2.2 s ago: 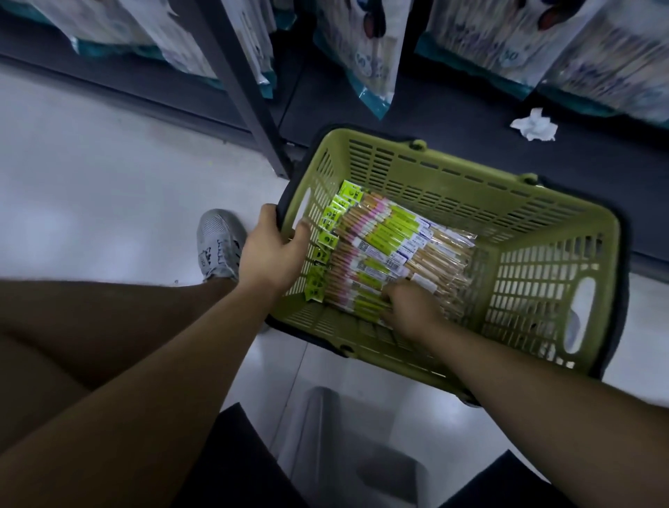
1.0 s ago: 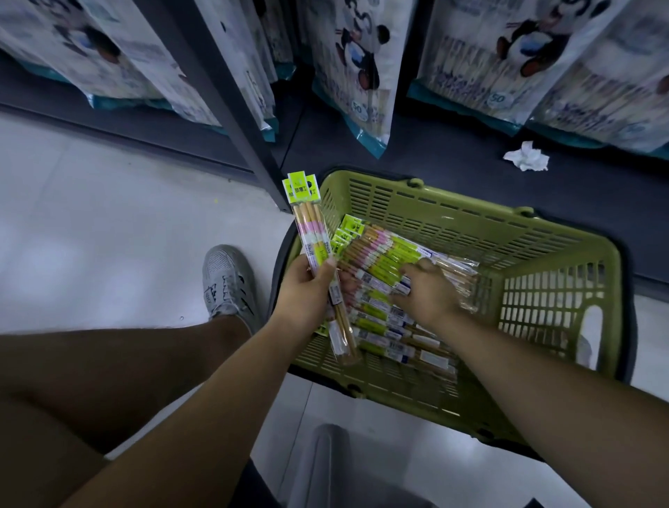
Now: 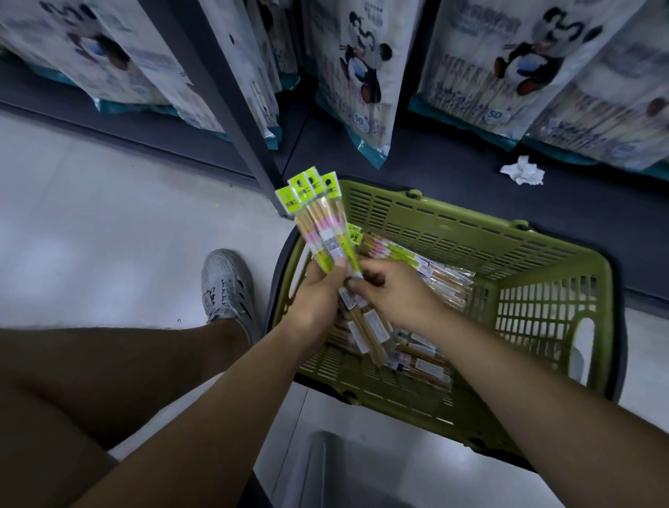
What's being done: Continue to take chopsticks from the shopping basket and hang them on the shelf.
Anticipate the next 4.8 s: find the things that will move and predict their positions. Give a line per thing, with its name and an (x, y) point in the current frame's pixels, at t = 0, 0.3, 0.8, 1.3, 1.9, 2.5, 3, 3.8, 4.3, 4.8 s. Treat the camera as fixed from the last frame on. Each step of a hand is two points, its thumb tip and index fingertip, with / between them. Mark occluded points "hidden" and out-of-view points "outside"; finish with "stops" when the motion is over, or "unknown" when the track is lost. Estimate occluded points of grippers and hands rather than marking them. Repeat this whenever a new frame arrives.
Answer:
bunch of green-tagged chopstick packs: (340, 267) (330, 268) (329, 269) (330, 270) (368, 264) (434, 175) hidden hidden hidden hidden
left hand: (342, 260)/(343, 252) (342, 264)/(346, 263) (342, 268)/(342, 262) (341, 268)/(343, 263) (362, 257)/(360, 252) (459, 176)/(435, 111) unknown
right hand: (345, 280)/(342, 278) (365, 273)/(357, 269) (400, 273)/(408, 254) (403, 271)/(408, 263) (388, 257)/(388, 253) (466, 146)/(444, 110) unknown

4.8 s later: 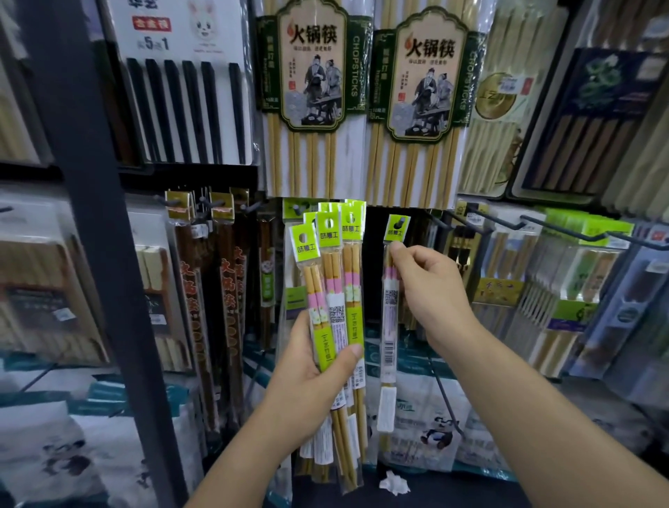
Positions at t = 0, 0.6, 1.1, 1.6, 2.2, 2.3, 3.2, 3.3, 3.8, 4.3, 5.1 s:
green-tagged chopstick pack: (390, 330) (387, 309) hidden hidden hidden hidden hidden hidden hidden hidden hidden
green-tagged chopstick pack: hidden (369, 335) (392, 323) (393, 322) (383, 318) (383, 318) hidden hidden hidden hidden hidden
green-tagged chopstick pack: hidden hidden hidden hidden (360, 339) (361, 337) (396, 347) (394, 342) (389, 310) hidden hidden
green-tagged chopstick pack: hidden hidden hidden hidden hidden hidden hidden hidden (360, 331) (373, 320) (383, 329)
left hand: (357, 347)/(344, 304) (374, 361)/(356, 309) (366, 355)/(347, 306) (367, 350)/(350, 307) (377, 357)/(357, 313) (377, 352)/(355, 308) (362, 341)/(352, 322) (363, 342)/(352, 321) (364, 346)/(359, 326) (351, 336)/(349, 315) (345, 342)/(345, 337)
right hand: (396, 240)/(399, 278) (385, 249)/(379, 259) (411, 224)/(398, 240) (405, 238)/(402, 250) (357, 273)/(366, 273) (364, 271)/(366, 272) (394, 245)/(392, 261) (395, 243)/(391, 262) (383, 254)/(373, 263) (402, 248)/(395, 256) (398, 249)/(390, 259)

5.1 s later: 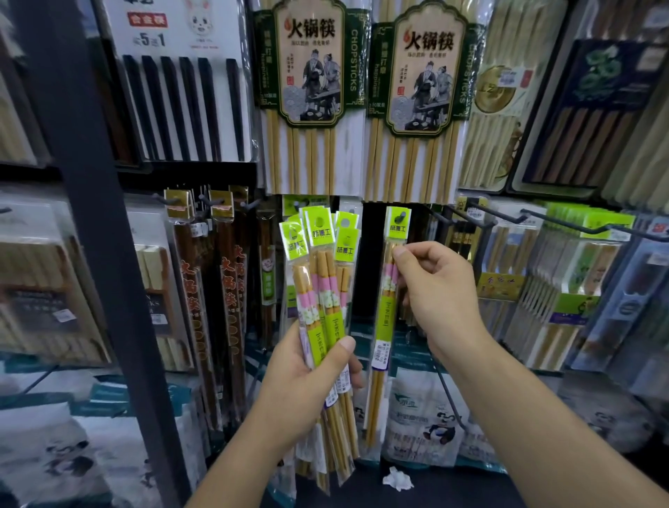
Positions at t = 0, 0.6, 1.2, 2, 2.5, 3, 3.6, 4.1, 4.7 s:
bunch of green-tagged chopstick packs: (326, 340) (339, 346) (323, 342) stops
green-tagged chopstick pack: (385, 325) (385, 305) (385, 305) hidden hidden hidden hidden hidden hidden
green-tagged chopstick pack: hidden (357, 337) (404, 332) (392, 312) (385, 308) hidden hidden hidden hidden
green-tagged chopstick pack: hidden hidden (336, 347) (343, 349) (353, 345) (396, 341) (394, 328) (388, 317) hidden
green-tagged chopstick pack: hidden hidden hidden hidden hidden hidden hidden (354, 349) (392, 331)
left hand: (347, 338)/(347, 334) (368, 353)/(359, 333) (346, 334)/(350, 326) (362, 347)/(345, 335) (363, 340)/(356, 331) (360, 342)/(351, 339) (343, 328)/(345, 349) (360, 334)/(360, 330) (344, 330)/(347, 346)
right hand: (398, 244)/(391, 255) (362, 268)/(362, 278) (407, 238)/(395, 262) (400, 255)/(407, 267) (367, 274)/(359, 280) (405, 241)/(393, 252) (401, 245)/(394, 259) (371, 258)/(365, 273) (409, 229)/(394, 248)

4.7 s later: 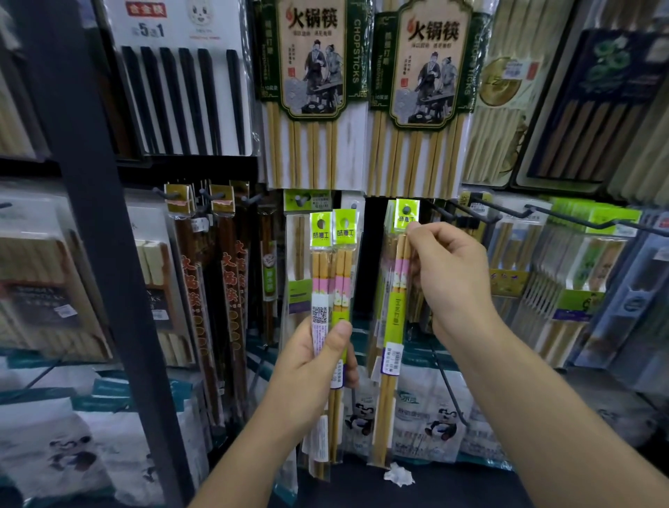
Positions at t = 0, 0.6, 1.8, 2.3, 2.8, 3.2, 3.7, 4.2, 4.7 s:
green-tagged chopstick pack: (394, 327) (391, 305) hidden hidden hidden hidden hidden hidden hidden
green-tagged chopstick pack: hidden (352, 342) (398, 314) hidden hidden hidden hidden hidden hidden
green-tagged chopstick pack: hidden hidden (346, 325) (368, 324) (395, 328) (397, 309) hidden hidden hidden
green-tagged chopstick pack: hidden hidden hidden hidden hidden (346, 338) (384, 330) (388, 320) hidden
green-tagged chopstick pack: hidden hidden hidden hidden hidden hidden (334, 337) (341, 342) (373, 326)
left hand: (346, 325)/(349, 342) (367, 336)/(364, 333) (348, 320)/(365, 329) (364, 331)/(373, 345) (345, 311)/(354, 329) (354, 321)/(365, 336) (340, 318)/(353, 339) (352, 317)/(365, 328) (389, 303)/(403, 297)
right hand: (412, 224)/(397, 243) (390, 250)/(384, 262) (408, 229)/(405, 250) (398, 239)/(386, 255) (410, 227)/(399, 252) (388, 246)/(382, 262) (412, 222)/(400, 250) (406, 232)/(399, 261) (411, 231)/(399, 248)

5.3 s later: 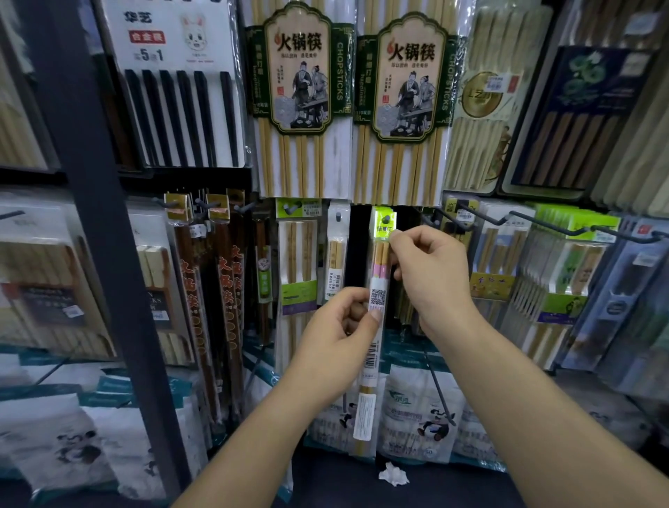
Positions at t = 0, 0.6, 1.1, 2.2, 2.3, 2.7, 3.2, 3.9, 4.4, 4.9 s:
green-tagged chopstick pack: (373, 330) (372, 310) (374, 299) (368, 295) (368, 295) hidden hidden hidden hidden hidden
left hand: (377, 308)/(384, 298) (370, 272)/(362, 251) (377, 257)/(367, 241) outside outside outside outside outside outside outside
right hand: (395, 236)/(389, 254) (384, 276)/(394, 252) (382, 281)/(382, 253) outside outside outside outside outside outside outside

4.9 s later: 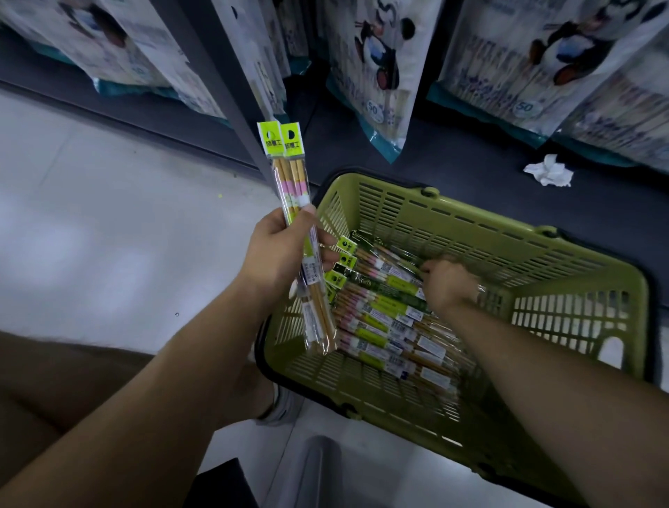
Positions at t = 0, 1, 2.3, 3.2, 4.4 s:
second bunch of green-tagged chopstick packs: (303, 239) (304, 243) (297, 248) (300, 255) hidden
green-tagged chopstick pack: hidden hidden (390, 320) (395, 296) hidden
left hand: (307, 206)/(315, 223) (309, 207)/(317, 219) (310, 224)/(310, 221) (313, 222)/(313, 222) unknown
right hand: (429, 272)/(423, 271) (406, 282)/(412, 279) (385, 317)/(387, 304) (392, 297)/(394, 304) unknown

